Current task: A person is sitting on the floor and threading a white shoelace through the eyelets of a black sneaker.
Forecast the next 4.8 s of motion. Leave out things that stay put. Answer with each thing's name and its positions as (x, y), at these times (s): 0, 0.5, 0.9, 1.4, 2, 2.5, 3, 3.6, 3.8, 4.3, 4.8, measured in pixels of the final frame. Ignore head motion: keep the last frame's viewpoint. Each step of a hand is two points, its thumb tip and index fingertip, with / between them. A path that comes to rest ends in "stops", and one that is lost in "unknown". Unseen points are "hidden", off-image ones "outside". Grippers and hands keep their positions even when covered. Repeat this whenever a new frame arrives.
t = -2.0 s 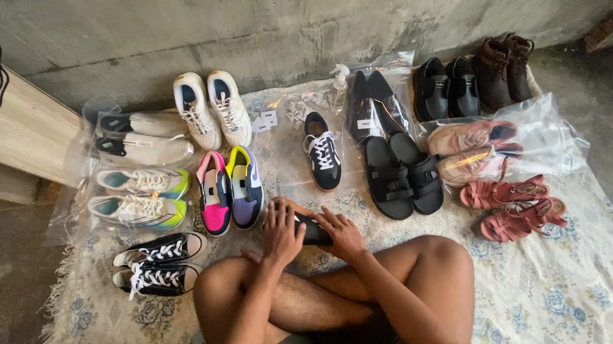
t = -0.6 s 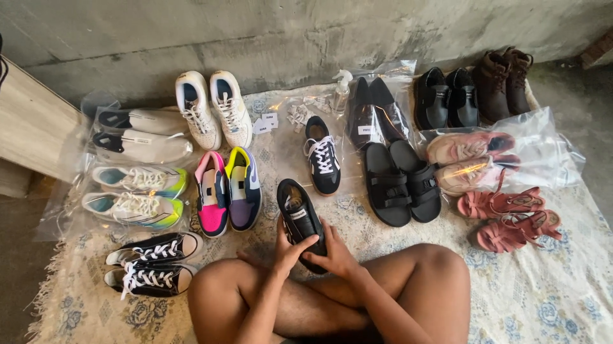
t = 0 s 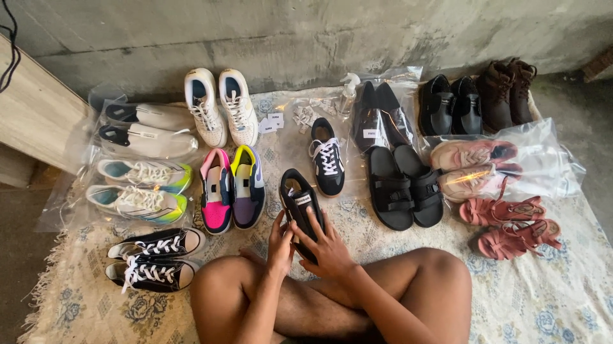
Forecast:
black sneaker with gum sole: (302, 212) (314, 222) (326, 219) (322, 228) (312, 249) (321, 226) (319, 230) (329, 228) (335, 224) (339, 215) (328, 218)
white shoelace: hidden hidden hidden hidden hidden hidden hidden (302, 199) (292, 213) (322, 263) (315, 260)
left hand: (293, 219)/(281, 209) (298, 226)/(296, 211) (337, 264)/(313, 232) (333, 254)/(313, 195) (285, 186)/(300, 198) (310, 213)/(305, 212) (300, 208)/(301, 205) (298, 196)/(294, 198) (294, 205)/(289, 206) (328, 251)/(317, 255) (296, 214)/(299, 214)
right hand: (300, 263)/(291, 226) (308, 230)/(317, 210) (324, 224)/(327, 212) (323, 235)/(322, 220) (311, 277)/(311, 225) (317, 260)/(333, 209) (313, 261)/(330, 211) (322, 255)/(342, 204) (330, 250)/(352, 201) (333, 238)/(355, 194) (325, 241)/(333, 195)

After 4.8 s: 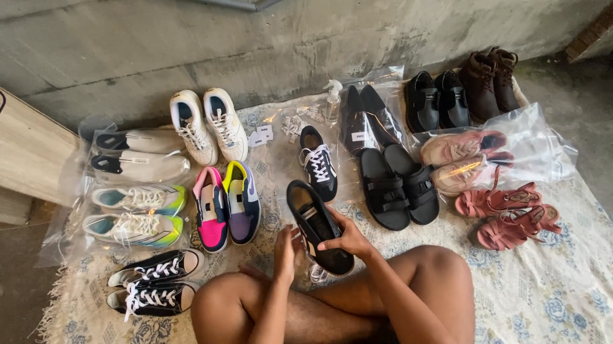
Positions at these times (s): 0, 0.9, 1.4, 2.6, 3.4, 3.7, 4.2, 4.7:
black sneaker with gum sole: (319, 226) (295, 234) (304, 241) (308, 227) (316, 226) (314, 227) (310, 223) (319, 228)
left hand: (287, 226)/(292, 225) (301, 233)/(257, 210) (294, 234)/(283, 213) (303, 255)/(285, 203) (305, 246)/(294, 197) (305, 245)/(296, 204) (299, 240)/(301, 202) (304, 238)/(309, 206)
right hand: (318, 250)/(322, 202) (299, 233)/(287, 218) (298, 241)/(298, 233) (324, 243)/(316, 215) (327, 233)/(335, 199) (323, 237)/(328, 210) (326, 232)/(319, 205) (316, 236)/(342, 197)

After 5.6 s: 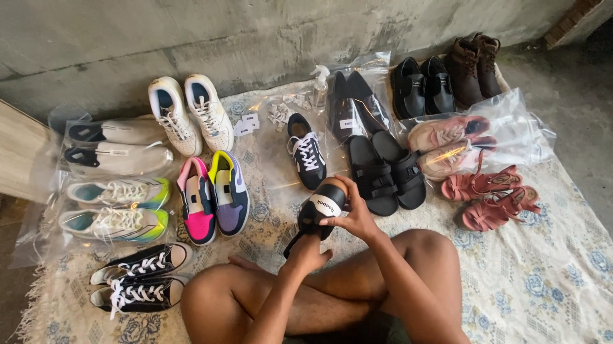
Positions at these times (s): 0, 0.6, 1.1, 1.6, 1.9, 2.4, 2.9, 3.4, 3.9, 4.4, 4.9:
black sneaker with gum sole: (319, 212) (310, 214) (304, 216) (289, 220) (290, 204) (307, 181) (282, 188) (280, 192) (291, 195) (297, 223) (302, 206)
left hand: (338, 251)/(323, 238) (353, 238)/(323, 207) (337, 233)/(307, 210) (320, 238)/(322, 236) (322, 233)/(321, 224) (330, 232)/(326, 217) (328, 208)/(311, 199) (323, 205)/(291, 184) (303, 212)/(268, 198) (280, 228)/(281, 217) (300, 227)/(269, 194)
right hand: (319, 223)/(338, 172) (334, 211)/(353, 177) (339, 215)/(353, 188) (333, 221)/(349, 197) (336, 229)/(332, 201) (321, 240)/(314, 214) (310, 242)/(301, 219) (306, 249)/(302, 236) (315, 242)/(307, 216) (316, 221)/(318, 231) (323, 222)/(324, 204)

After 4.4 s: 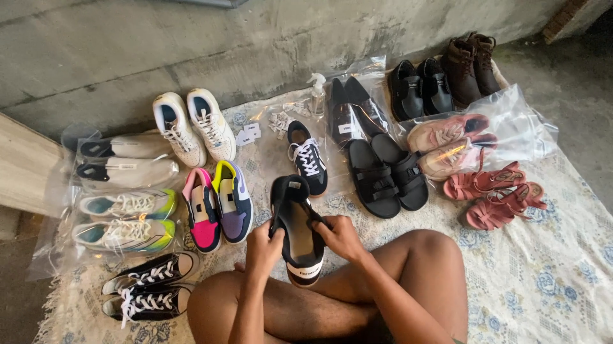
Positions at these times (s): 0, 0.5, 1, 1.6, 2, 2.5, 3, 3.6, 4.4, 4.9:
black sneaker with gum sole: (297, 227) (300, 211) (299, 213) (299, 220) (308, 219) (310, 215) (304, 234) stops
white shoelace: (310, 264) (310, 264) (310, 264) (310, 264) (308, 256) (285, 257) (278, 211) (307, 219) (302, 224) (298, 225)
left hand: (280, 233)/(281, 223) (297, 231)/(266, 200) (294, 238)/(299, 209) (310, 251)/(275, 208) (310, 242)/(277, 234) (289, 255)/(287, 253) (290, 220)/(283, 213) (314, 248)/(300, 221) (306, 232)/(300, 223) (300, 228)/(297, 225)
right hand: (315, 225)/(318, 235) (322, 226)/(322, 208) (321, 225)/(317, 204) (319, 213)/(299, 207) (328, 210)/(310, 204) (329, 208)/(314, 201) (317, 221)/(310, 203) (309, 231)/(313, 228) (312, 236)/(312, 236) (313, 238)/(312, 237)

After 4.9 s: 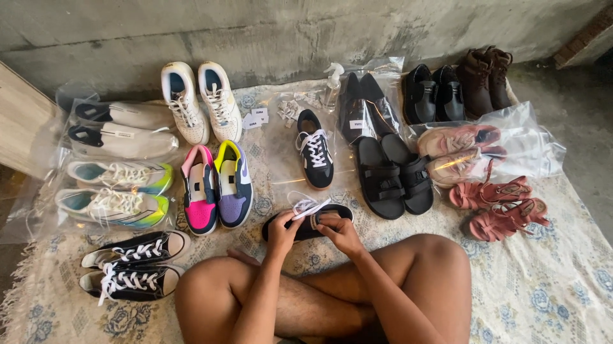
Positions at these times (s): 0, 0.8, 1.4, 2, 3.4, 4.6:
black sneaker with gum sole: (306, 224) (309, 222) (306, 222) (309, 220) (296, 210) (297, 208)
white shoelace: (307, 208) (285, 222) (277, 219) (282, 214) (278, 221) (286, 222)
left hand: (304, 215)/(302, 212) (289, 207)/(291, 215) (266, 214)/(259, 215) (285, 225)/(281, 222) (286, 219)/(283, 231) (294, 209)/(293, 206)
right hand: (317, 227)/(316, 226) (314, 229)/(328, 205) (334, 215)/(347, 205) (346, 211)/(347, 200) (286, 170)/(274, 164) (300, 217)/(294, 202)

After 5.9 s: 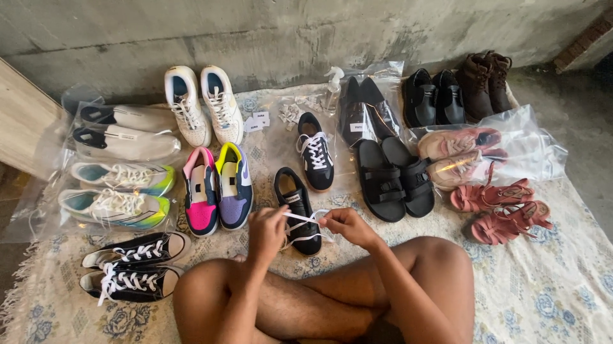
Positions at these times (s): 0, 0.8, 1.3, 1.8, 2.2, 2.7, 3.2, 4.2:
white shoelace: (301, 223) (300, 226) (305, 232) (311, 221) (295, 211) (289, 212) (296, 201) (304, 185)
left hand: (282, 217)/(287, 208) (267, 231)/(274, 234) (278, 230)/(283, 228) (306, 240)/(300, 214) (273, 209)/(278, 201) (257, 223)/(253, 200) (289, 200)/(293, 207) (294, 185)/(299, 184)
right hand: (322, 222)/(321, 227) (360, 219)/(353, 226) (350, 226)/(346, 235) (329, 229)/(325, 239) (321, 208)/(318, 220) (333, 189)/(333, 203) (314, 192)/(309, 202) (313, 184)/(310, 198)

